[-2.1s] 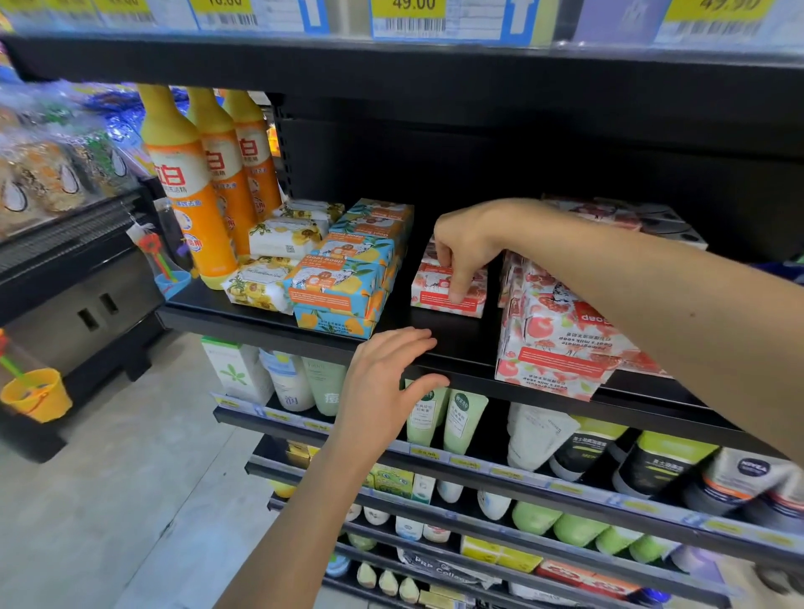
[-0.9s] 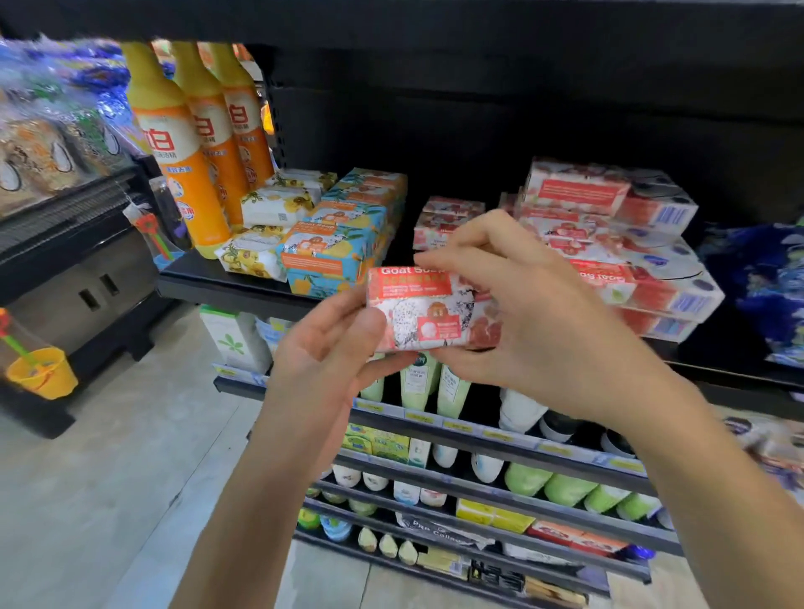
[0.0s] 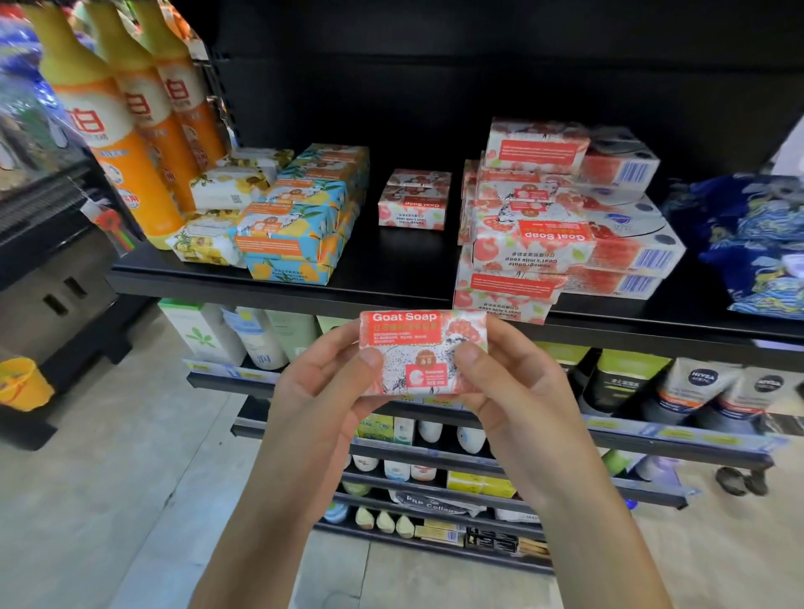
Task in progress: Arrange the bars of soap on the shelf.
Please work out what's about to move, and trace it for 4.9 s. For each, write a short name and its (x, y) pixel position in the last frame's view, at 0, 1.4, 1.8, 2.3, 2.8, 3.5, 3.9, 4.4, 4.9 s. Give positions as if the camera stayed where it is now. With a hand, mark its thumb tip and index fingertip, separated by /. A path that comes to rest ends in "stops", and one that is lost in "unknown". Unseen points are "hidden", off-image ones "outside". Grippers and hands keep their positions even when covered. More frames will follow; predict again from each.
red and white Goat Soap box: (422, 353) (447, 360) (464, 373) (457, 386) (451, 394) (427, 374) (418, 370) (413, 374) (418, 369)
left hand: (374, 358)/(385, 327) (402, 369)/(408, 333) (398, 356)/(420, 339) (424, 382)/(436, 368) (419, 399)/(433, 364) (372, 359)/(392, 366) (378, 354)/(382, 345) (373, 378)/(368, 333) (342, 362)/(372, 348)
right hand: (461, 355)/(454, 319) (486, 365)/(477, 348) (500, 404)/(510, 339) (502, 409)/(510, 340) (498, 391)/(478, 369) (455, 396)/(459, 341) (441, 361)/(456, 321) (407, 386)/(434, 342) (416, 415)/(452, 338)

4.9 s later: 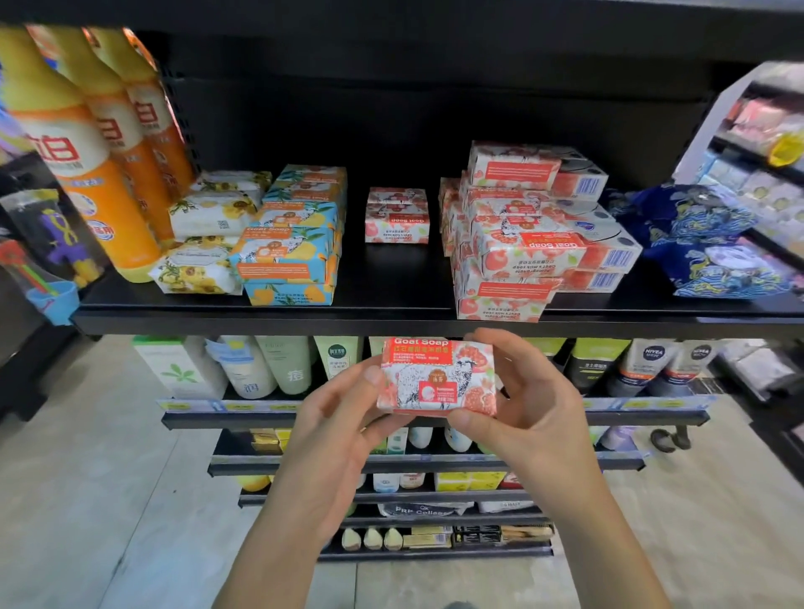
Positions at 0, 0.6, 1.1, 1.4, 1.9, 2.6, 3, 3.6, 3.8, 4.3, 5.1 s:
red and white Goat Soap box: (437, 375) (456, 339) (537, 186) (534, 181) (529, 188) stops
red and white Goat Soap box: (397, 224) (397, 224) (397, 224) (397, 224) (397, 224) (397, 224) (404, 222) (405, 239) (410, 244) (415, 249) (399, 318)
left hand: (383, 376)/(394, 361) (430, 347)/(410, 316) (415, 308)/(413, 281) (413, 332)/(407, 301) (412, 333)/(407, 301) (415, 322)/(408, 298) (431, 256)/(414, 215) (413, 253)/(400, 225) (415, 262)/(388, 222) (427, 266)/(391, 238) (413, 348)/(368, 294)
right hand: (455, 417)/(475, 343) (455, 382)/(478, 290) (523, 236)/(555, 150) (530, 202)/(554, 134) (530, 196)/(552, 147) (553, 328)/(555, 290) (541, 329)/(553, 295) (541, 328)/(553, 293) (540, 329)/(553, 295) (541, 328)/(554, 295) (569, 333)/(573, 311)

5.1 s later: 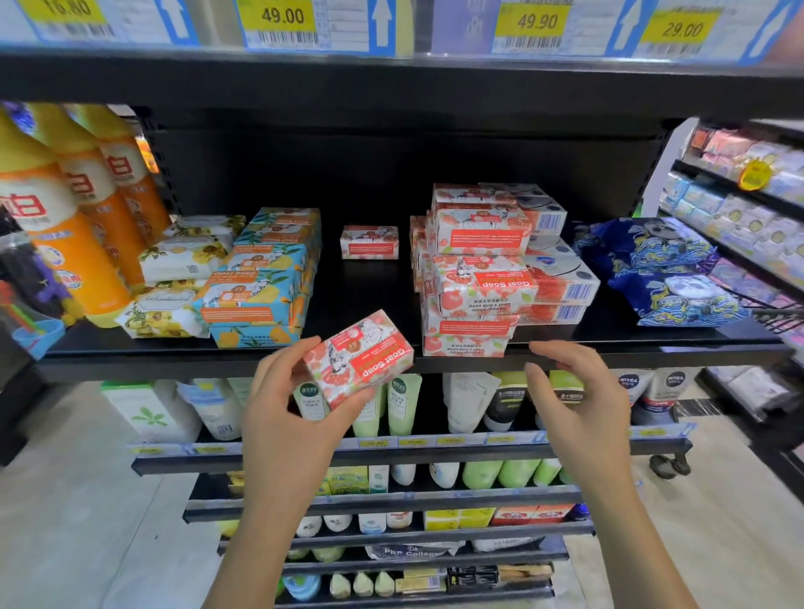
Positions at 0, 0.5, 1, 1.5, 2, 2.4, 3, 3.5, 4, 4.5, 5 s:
red and white Goat Soap box: (359, 358) (400, 410) (404, 420) (405, 412) (407, 413) (405, 414) (397, 412) (393, 416) (397, 412) (393, 426) (403, 423)
left hand: (370, 389)/(325, 336) (400, 454)/(374, 378) (397, 464)/(376, 373) (364, 399)/(378, 398) (375, 419)/(370, 386) (381, 427)/(363, 374) (358, 412)/(370, 398) (357, 421)/(355, 388) (349, 401)/(359, 391) (348, 429)/(355, 404) (373, 431)/(357, 391)
right hand: (530, 367)/(530, 346) (440, 405)/(445, 358) (437, 420)/(430, 389) (433, 433)/(438, 385) (434, 406)/(429, 380) (429, 425)/(429, 379) (419, 450)/(426, 372) (416, 409)/(419, 388) (422, 426)/(418, 383) (408, 442)/(418, 380) (417, 443)/(424, 397)

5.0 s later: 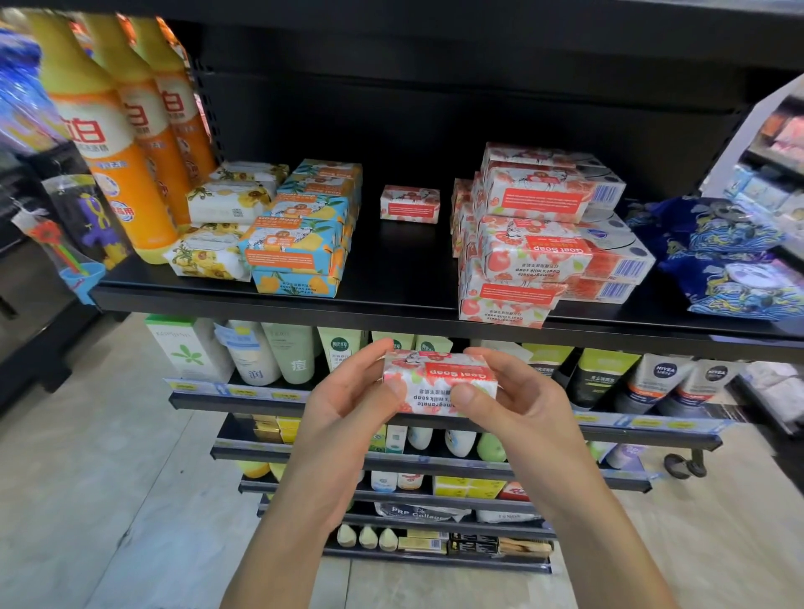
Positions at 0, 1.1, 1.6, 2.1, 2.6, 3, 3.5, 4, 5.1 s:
red and white Goat Soap box: (440, 382) (500, 301) (551, 210) (551, 219) stops
red and white Goat Soap box: (410, 203) (410, 203) (410, 203) (410, 203) (410, 203) (410, 203) (417, 202) (421, 208) (407, 260)
left hand: (413, 383)/(396, 345) (444, 312)/(445, 285) (422, 334)/(411, 295) (421, 329)/(413, 294) (421, 328)/(413, 293) (432, 312)/(420, 283) (435, 229)/(423, 191) (420, 226)/(405, 201) (418, 278)/(373, 228)
right hand: (457, 399)/(464, 357) (487, 340)/(530, 257) (533, 244)/(587, 160) (539, 239)/(594, 169) (588, 317)/(589, 275) (543, 343)/(561, 306) stops

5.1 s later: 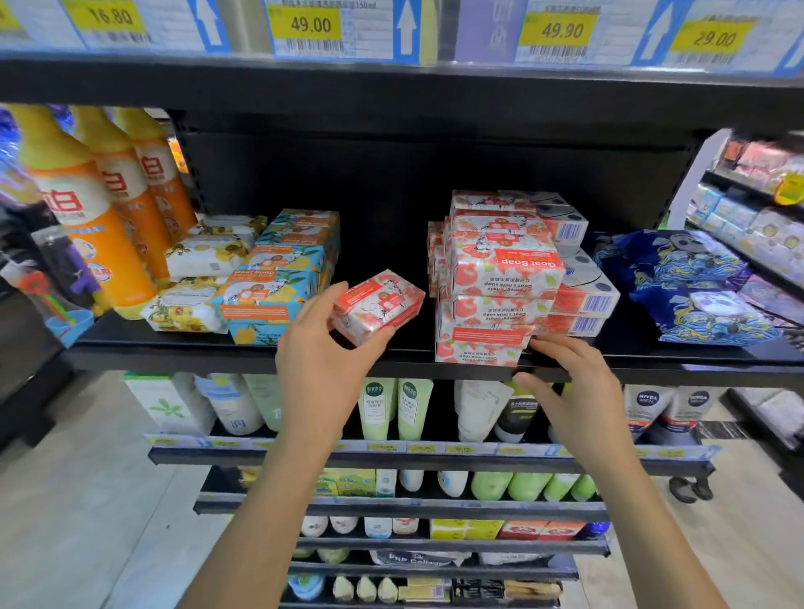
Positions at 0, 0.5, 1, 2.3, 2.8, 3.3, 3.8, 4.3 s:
red and white Goat Soap box: (377, 308) (386, 413) (401, 441) (386, 439) (379, 442) (383, 433) (374, 434) (377, 441)
left hand: (388, 325)/(343, 278) (373, 460)/(353, 387) (395, 483)/(364, 389) (350, 434)/(372, 431) (349, 438)/(361, 427) (339, 419)/(356, 415) (344, 438)/(363, 425) (349, 447)/(365, 420)
right hand: (517, 378)/(532, 344) (462, 420)/(464, 391) (435, 424)/(428, 408) (413, 461)/(419, 410) (414, 436)/(410, 420) (414, 454)/(425, 402) (398, 459)/(418, 388) (414, 437)/(410, 417)

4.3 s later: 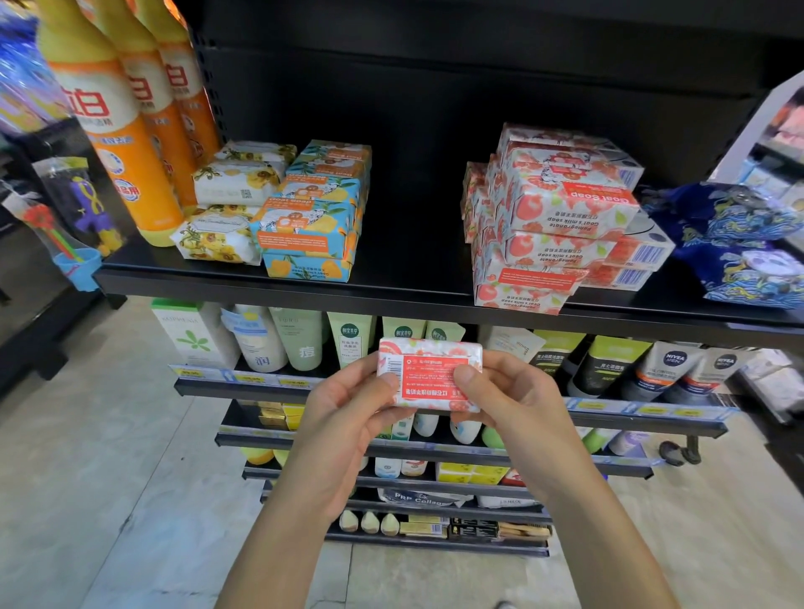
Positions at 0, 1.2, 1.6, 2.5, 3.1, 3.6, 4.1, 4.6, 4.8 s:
red and white Goat Soap box: (430, 374) (433, 376) (430, 378) (406, 332) (401, 265) (403, 262) (401, 230) (399, 200) (405, 199)
left hand: (396, 380)/(407, 357) (399, 381)/(399, 356) (394, 375)/(392, 343) (378, 334)/(375, 306) (335, 308)/(323, 285) stops
right hand: (463, 373)/(453, 357) (452, 373)/(444, 363) (444, 405)/(455, 355) (403, 370)/(416, 295) (403, 287)/(419, 221) (403, 275)/(418, 220) (425, 245)/(412, 223) (415, 211)/(402, 194) (380, 203)/(382, 179)

